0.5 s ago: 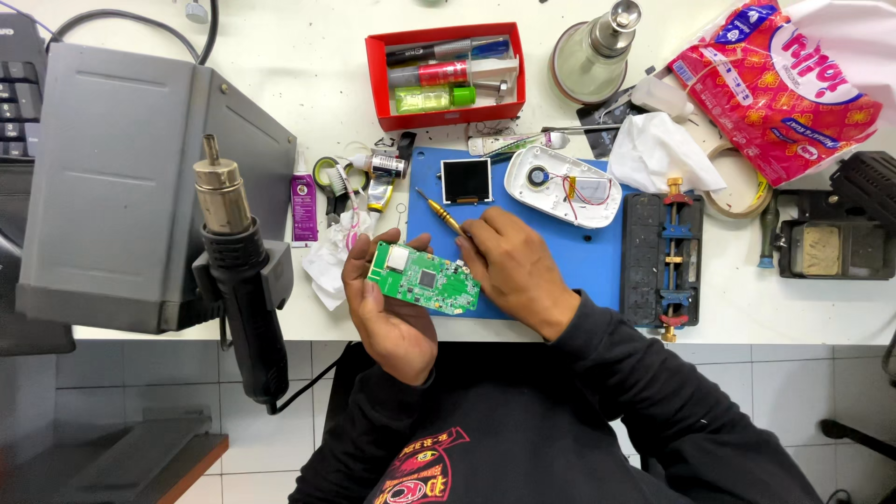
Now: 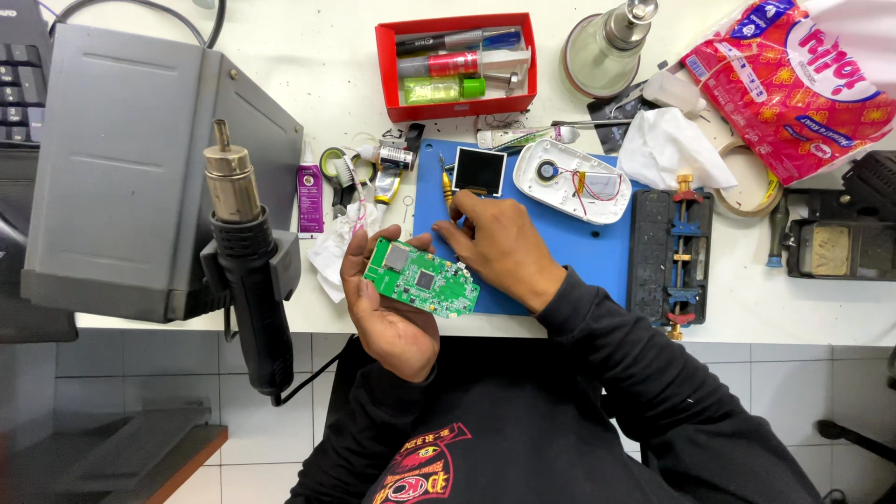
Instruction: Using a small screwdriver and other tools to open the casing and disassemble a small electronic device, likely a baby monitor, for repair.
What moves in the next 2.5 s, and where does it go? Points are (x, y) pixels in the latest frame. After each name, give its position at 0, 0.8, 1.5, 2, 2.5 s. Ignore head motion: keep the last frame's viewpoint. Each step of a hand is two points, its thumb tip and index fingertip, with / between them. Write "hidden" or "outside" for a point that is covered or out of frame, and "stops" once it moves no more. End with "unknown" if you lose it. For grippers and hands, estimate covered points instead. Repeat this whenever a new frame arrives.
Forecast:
green circuit board: (423, 279) (436, 258) (526, 244) (552, 249) (633, 258)
left hand: (365, 283)/(361, 234) (384, 258)/(379, 209) (514, 274)/(487, 204) (535, 277)/(527, 221) (619, 288)/(616, 229)
right hand: (440, 225)/(455, 219) (487, 252)/(496, 222) (553, 270)/(544, 205) (583, 275)/(585, 209) (651, 274)/(715, 228)

